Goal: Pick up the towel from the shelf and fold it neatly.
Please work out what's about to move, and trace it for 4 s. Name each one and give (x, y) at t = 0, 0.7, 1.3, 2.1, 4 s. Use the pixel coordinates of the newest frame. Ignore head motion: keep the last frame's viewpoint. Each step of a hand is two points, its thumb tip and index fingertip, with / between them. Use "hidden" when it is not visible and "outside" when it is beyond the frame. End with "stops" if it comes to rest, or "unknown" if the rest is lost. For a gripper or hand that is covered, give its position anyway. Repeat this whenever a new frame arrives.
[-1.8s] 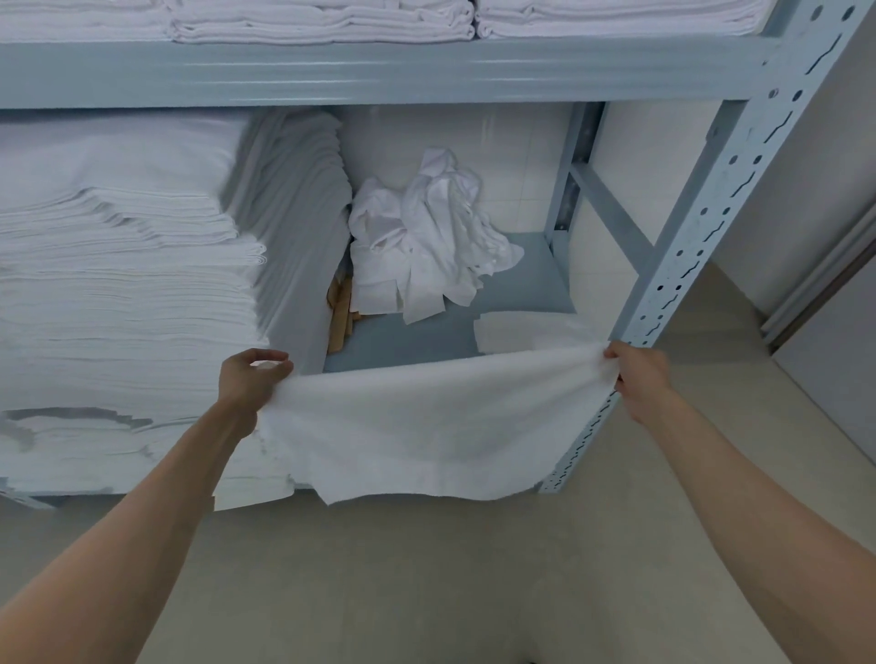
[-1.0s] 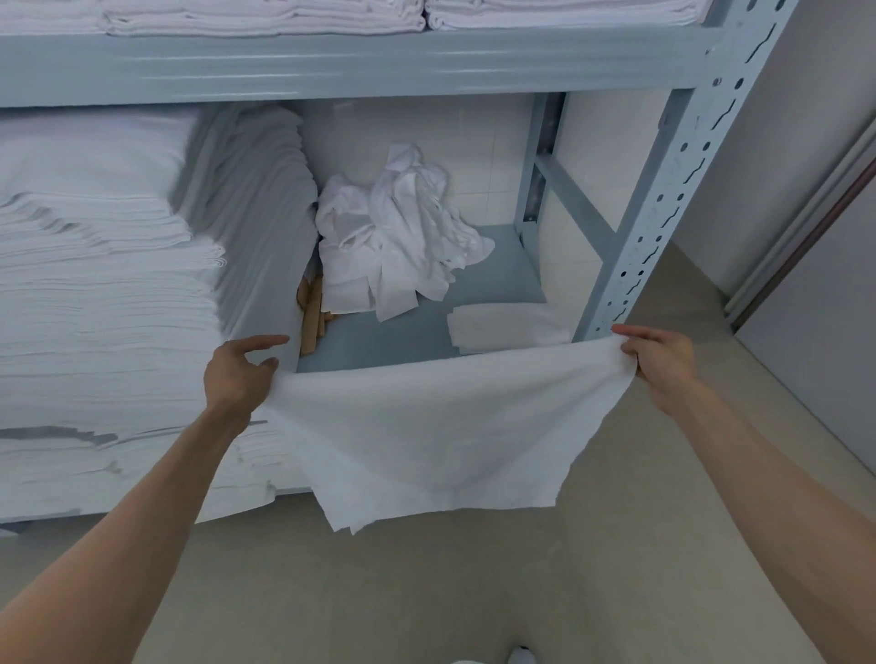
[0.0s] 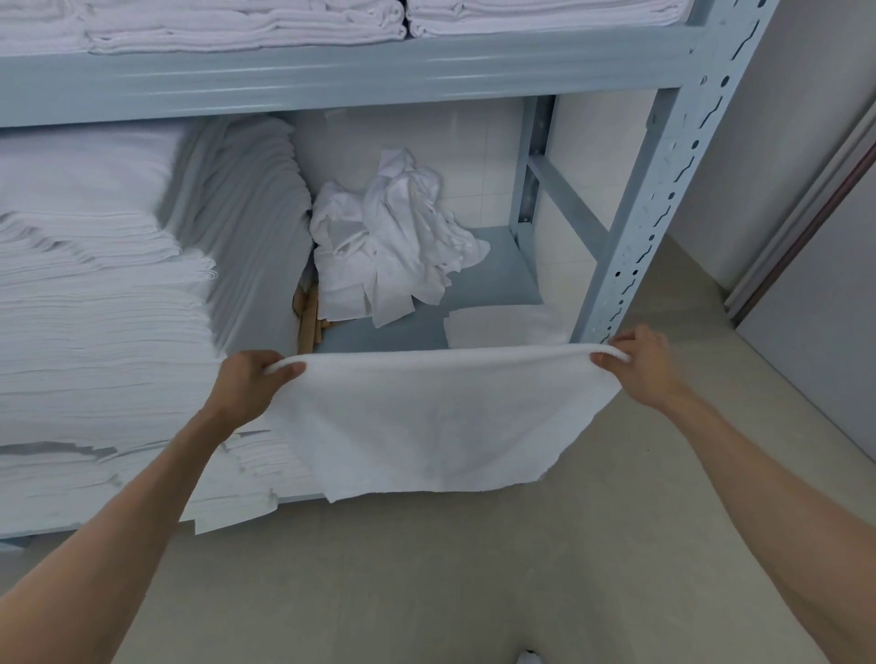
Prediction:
white towel: (441, 418) (458, 463) (429, 448) (429, 463) (476, 449)
left hand: (301, 362)/(289, 385) (394, 377)/(388, 397) (442, 357)/(439, 385) (391, 379)/(394, 364) (405, 371)/(416, 378)
right hand: (592, 355)/(604, 365) (505, 362)/(528, 394) (438, 383)/(445, 387) (502, 403)/(512, 368) (530, 411)/(515, 421)

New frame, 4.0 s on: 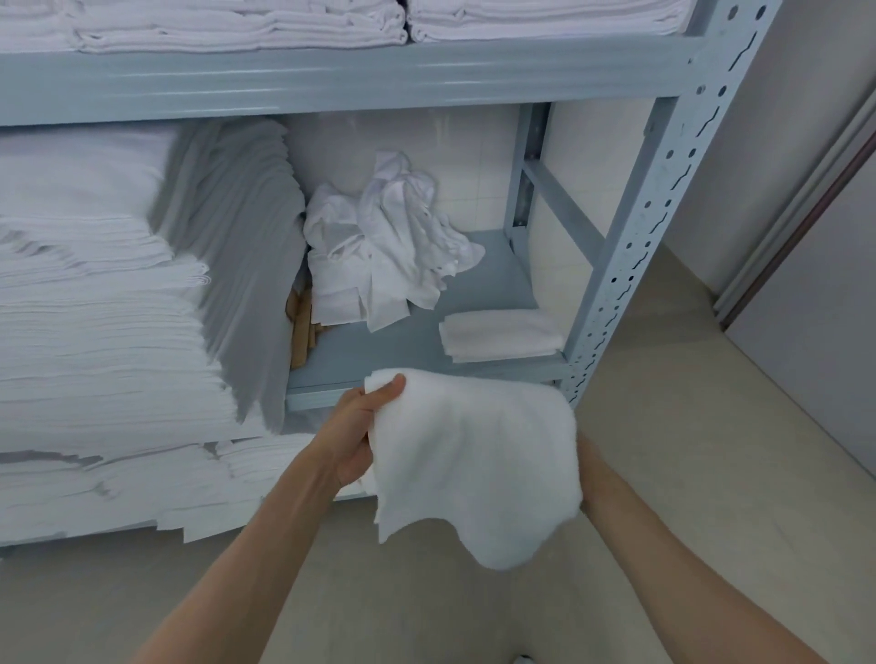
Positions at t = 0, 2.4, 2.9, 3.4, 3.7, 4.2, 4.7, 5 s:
white towel: (475, 459) (462, 466) (470, 483) (468, 375) (478, 365) (511, 383) (540, 371) (583, 360)
left hand: (404, 381)/(414, 387) (354, 354)/(372, 364) (417, 441)/(419, 438) (373, 330)/(386, 310) (392, 369)/(393, 359) (412, 376)/(418, 342) (454, 388)/(460, 364) (498, 339)/(503, 327)
right hand: (528, 419)/(514, 429) (539, 411)/(505, 418) (528, 444)/(511, 446) (569, 368)/(560, 324) (576, 354)/(552, 356) (594, 344)/(556, 350) (610, 339)/(569, 351) (603, 354)/(597, 359)

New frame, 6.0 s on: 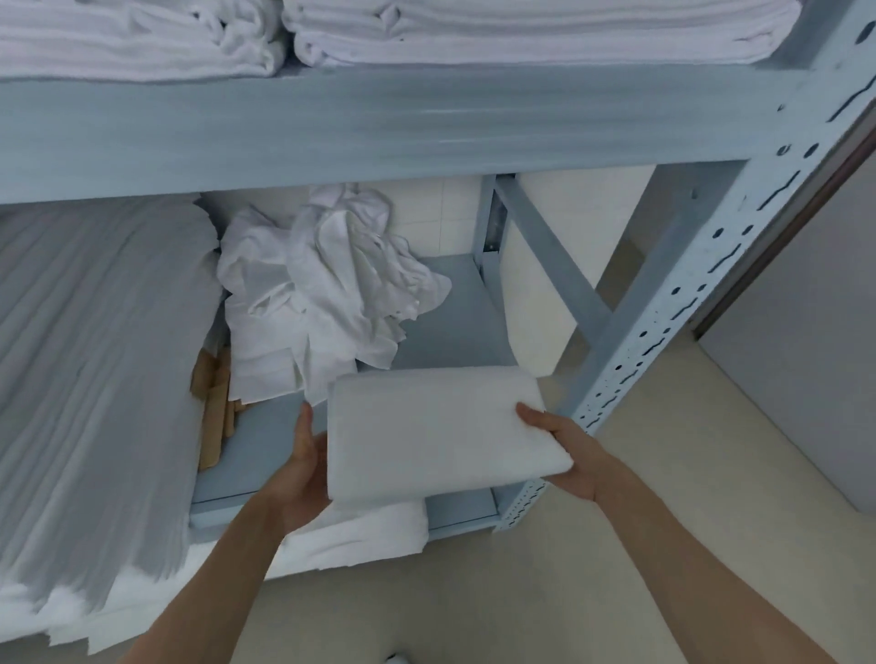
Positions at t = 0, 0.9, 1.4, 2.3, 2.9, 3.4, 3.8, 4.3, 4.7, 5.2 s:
white towel: (441, 431) (472, 396) (468, 391) (459, 394) (478, 391) stops
white towel: (335, 274) (335, 274) (335, 274) (335, 274) (335, 274) (335, 274) (327, 283) (289, 296) (295, 408) (301, 510)
left hand: (319, 397)/(378, 416) (437, 402)/(425, 393) (430, 396)/(392, 375) (426, 398)/(407, 360) (278, 377)/(282, 367) (252, 347)/(254, 339) (241, 342)/(246, 335) (225, 346)/(260, 359) unknown
right hand: (514, 407)/(497, 410) (528, 390)/(543, 372) (525, 382)/(532, 343) (484, 377)/(489, 347) (339, 396)/(338, 371) (334, 342)/(327, 324) (316, 327)/(324, 308) (282, 292)/(284, 300) (256, 467)/(278, 473) (369, 433)/(343, 469)

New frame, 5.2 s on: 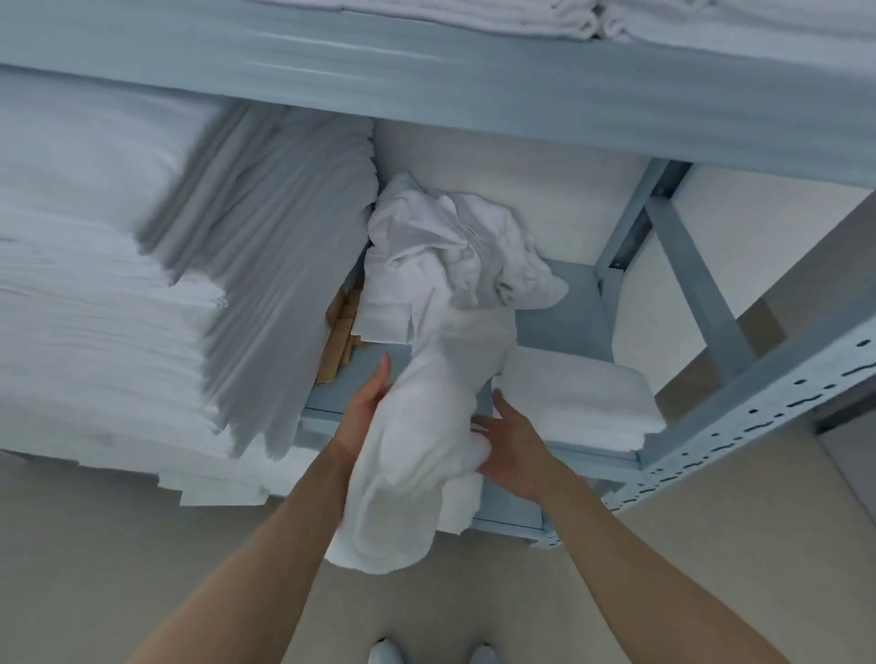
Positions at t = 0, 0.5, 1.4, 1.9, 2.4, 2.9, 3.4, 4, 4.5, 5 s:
white towel: (418, 431) (437, 528) (460, 606) (422, 644) (473, 644) (572, 650) (598, 660) (571, 633) (554, 606) (541, 613)
left hand: (407, 360)/(436, 393) (420, 512)/(428, 509) (442, 507)/(473, 517) (444, 510)/(452, 553) (485, 554)/(479, 580) (543, 531)/(515, 542) (535, 495)/(550, 517) (495, 441)/(521, 452) (450, 446)/(481, 471) (414, 466)/(401, 464)
right hand: (486, 390)/(451, 414) (506, 408)/(448, 415) (509, 483)/(462, 484) (546, 534)/(484, 522) (527, 550)/(505, 540) (618, 569)/(603, 589) (674, 620)/(696, 620) outside outside/(776, 658) (735, 657)/outside

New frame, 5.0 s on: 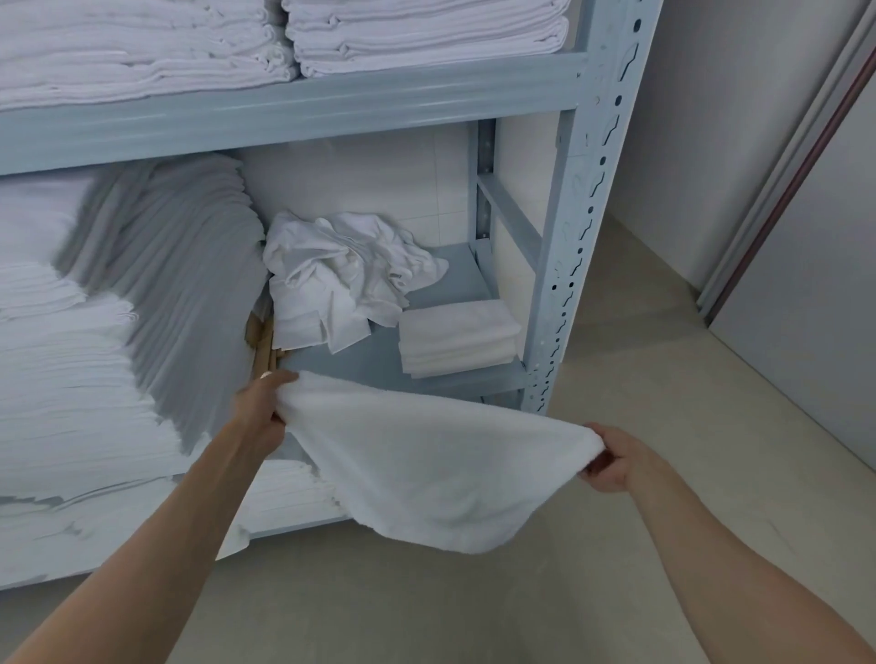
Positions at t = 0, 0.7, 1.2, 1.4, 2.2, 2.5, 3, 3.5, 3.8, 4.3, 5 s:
white towel: (438, 461) (425, 455) (427, 446) (424, 452) (429, 454) (428, 479) (443, 494) (435, 475) (430, 462) (409, 481) (429, 416)
left hand: (305, 378)/(294, 379) (265, 411)/(272, 379) (287, 404)/(283, 385) (289, 403)/(283, 390) (282, 414)/(262, 435) (292, 420)/(283, 435) (352, 417)/(344, 432) (423, 392)/(423, 411) (422, 373)/(436, 394) (389, 392)/(406, 381) (359, 365)/(363, 342)
right hand: (568, 437)/(569, 441) (572, 371)/(577, 377) (583, 376)/(580, 350) (562, 390)/(560, 370) (574, 395)/(591, 413) (575, 395)/(616, 408) (540, 400)/(553, 416) (447, 381)/(430, 394) (424, 384)/(444, 368) (417, 410)/(449, 411) (500, 345)/(520, 330)

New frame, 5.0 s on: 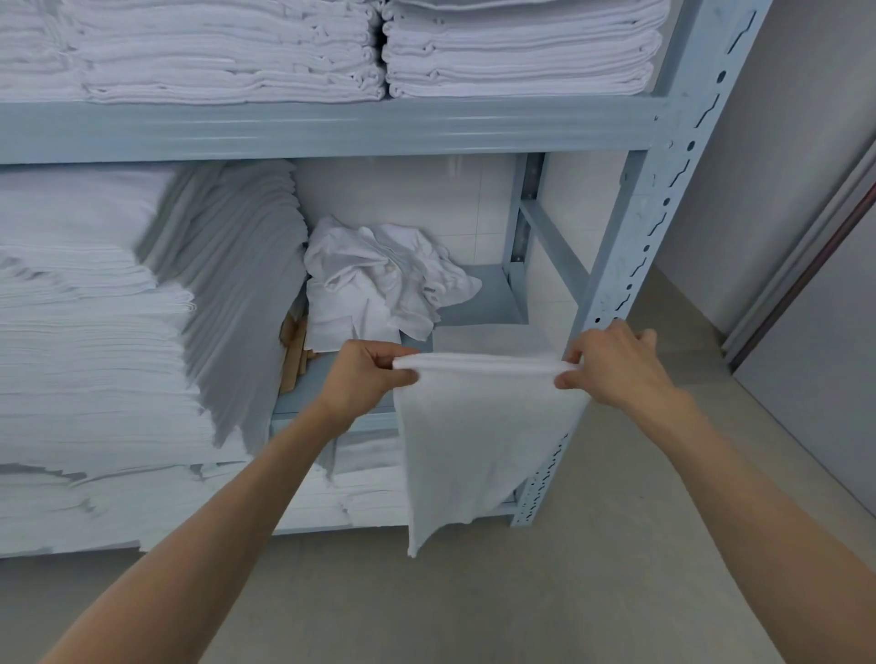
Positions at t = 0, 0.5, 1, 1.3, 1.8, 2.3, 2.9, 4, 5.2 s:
white towel: (475, 438) (418, 466) (457, 427) (470, 384) (431, 467) (436, 468) (442, 439) (467, 407) (466, 431)
left hand: (412, 379)/(418, 357) (412, 368)/(406, 342) (419, 448)/(409, 423) (441, 392)/(447, 385) (401, 375)/(415, 392) (365, 378)/(377, 394) (365, 386)/(359, 347) (384, 329)/(383, 328) (399, 420)/(402, 410)
right hand: (553, 375)/(574, 362) (428, 387)/(437, 393) (398, 330)/(417, 323) (477, 282)/(495, 244) (535, 416)/(480, 432) (514, 384)/(496, 395) (512, 385)/(523, 370) (564, 292)/(527, 325) (534, 422)/(521, 402)

